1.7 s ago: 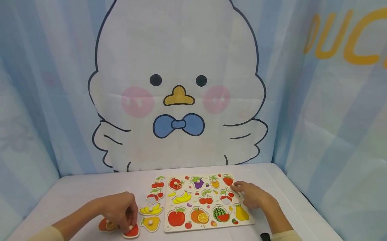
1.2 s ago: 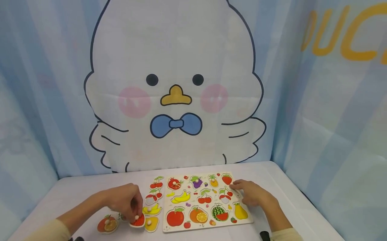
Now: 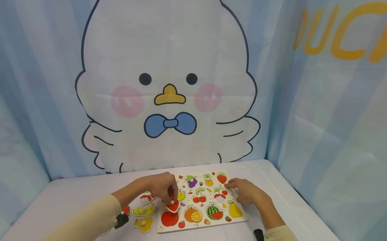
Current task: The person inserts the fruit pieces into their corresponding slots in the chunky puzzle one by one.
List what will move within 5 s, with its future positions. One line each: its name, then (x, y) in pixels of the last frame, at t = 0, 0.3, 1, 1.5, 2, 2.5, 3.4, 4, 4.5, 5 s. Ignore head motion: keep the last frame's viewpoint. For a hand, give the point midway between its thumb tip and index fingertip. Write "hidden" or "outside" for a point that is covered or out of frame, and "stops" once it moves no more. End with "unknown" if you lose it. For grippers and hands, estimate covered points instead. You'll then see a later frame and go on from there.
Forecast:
strawberry puzzle piece: (173, 206) (182, 200) (201, 189) (210, 183) (215, 179) (220, 179) stops
left hand: (176, 202) (185, 197) (202, 187) (211, 181) (217, 177) (221, 177) (223, 178) (222, 179) (221, 181) (207, 184)

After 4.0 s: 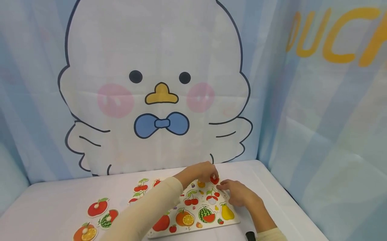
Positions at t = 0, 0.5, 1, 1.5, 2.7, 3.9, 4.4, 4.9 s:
banana puzzle piece: (136, 216) (136, 216) (136, 216) (136, 216) (136, 216) (134, 215) (138, 210) (146, 206)
left hand: (214, 180) (213, 182) (200, 186) (182, 190) (138, 214) (136, 213) (139, 208) (148, 205)

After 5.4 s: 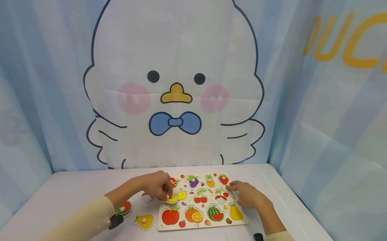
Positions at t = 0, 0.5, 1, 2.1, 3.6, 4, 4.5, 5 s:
banana puzzle piece: (171, 199) (176, 198) stops
left hand: (172, 198) (177, 196) (180, 195) (180, 196) (159, 179) (157, 179) stops

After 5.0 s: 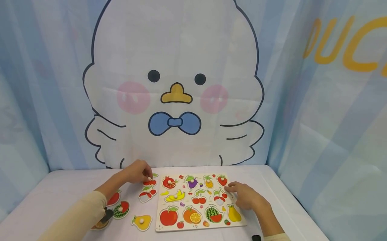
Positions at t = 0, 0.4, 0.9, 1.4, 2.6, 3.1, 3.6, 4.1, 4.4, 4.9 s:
cherry puzzle piece: (150, 181) (150, 179) (154, 177) (162, 180) (189, 194) (194, 197) (199, 198) stops
left hand: (153, 179) (152, 177) (156, 174) (165, 177) (192, 191) (197, 194) (202, 195) stops

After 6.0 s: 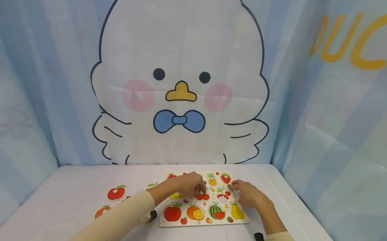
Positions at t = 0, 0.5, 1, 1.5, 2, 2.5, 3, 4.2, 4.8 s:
red and white lychee puzzle piece: hidden hidden (151, 192) (151, 192) (151, 192) (153, 191) (153, 190) (160, 187) (184, 188)
left hand: (203, 194) (201, 191) (180, 192) (165, 189) (161, 188) (157, 188) (157, 188) (164, 185) (188, 185)

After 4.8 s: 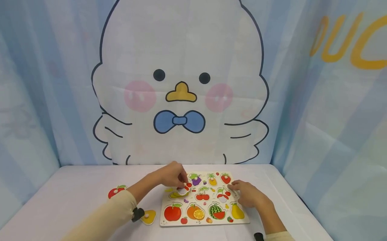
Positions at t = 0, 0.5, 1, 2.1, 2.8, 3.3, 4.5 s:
red and white lychee puzzle piece: (184, 188) (198, 190) hidden (224, 195) stops
left hand: (188, 185) (200, 187) unknown

